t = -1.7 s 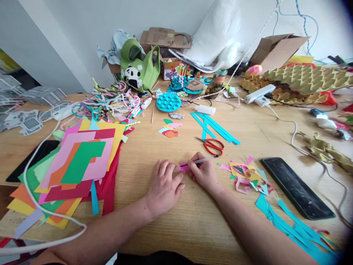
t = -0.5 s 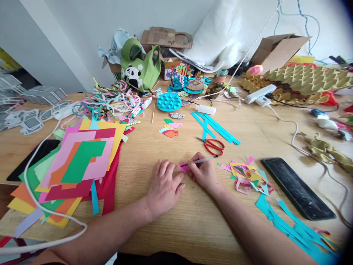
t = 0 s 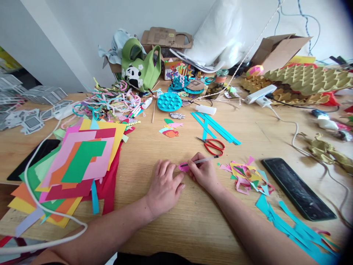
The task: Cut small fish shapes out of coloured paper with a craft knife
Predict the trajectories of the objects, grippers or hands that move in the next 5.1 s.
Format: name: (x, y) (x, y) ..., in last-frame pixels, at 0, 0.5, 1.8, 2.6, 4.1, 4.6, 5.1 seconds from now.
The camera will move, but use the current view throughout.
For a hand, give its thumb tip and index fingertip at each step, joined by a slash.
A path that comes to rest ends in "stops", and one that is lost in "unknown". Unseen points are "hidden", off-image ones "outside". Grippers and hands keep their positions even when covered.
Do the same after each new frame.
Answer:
clear pen with black tip: (200, 161) (199, 161) (201, 167) (200, 166) (199, 155) (205, 151) (203, 152)
bright pink paper fish: (184, 168) (184, 168) (184, 169) (184, 163) (180, 158) stops
left hand: (183, 184)/(184, 175) (183, 185)/(185, 175) (184, 183)/(185, 175) (182, 180)/(184, 170) (178, 177)/(183, 168) (175, 172)/(183, 164) (173, 174)/(183, 168)
right hand: (187, 161)/(192, 165) (188, 162)/(192, 165) (192, 165)/(187, 160) (194, 163)/(189, 160) (189, 151)/(184, 146) (192, 148)/(190, 151) (189, 150)/(194, 154)

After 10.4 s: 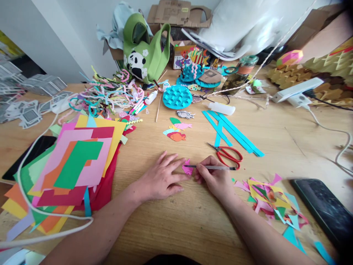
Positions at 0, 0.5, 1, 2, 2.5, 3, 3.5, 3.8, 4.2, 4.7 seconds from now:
clear pen with black tip: (210, 167) (210, 167) (210, 167) (210, 167) (209, 167) (210, 168) (218, 167) (223, 164) (217, 162) (217, 162)
right hand: (196, 163)/(201, 169) (195, 162)/(201, 169) (195, 163)/(201, 169) (194, 165)/(201, 170) (195, 165)/(202, 170) (194, 165)/(202, 171) (203, 163)/(208, 169) (206, 161)/(212, 165) (202, 159)/(208, 165) (202, 158)/(206, 164)

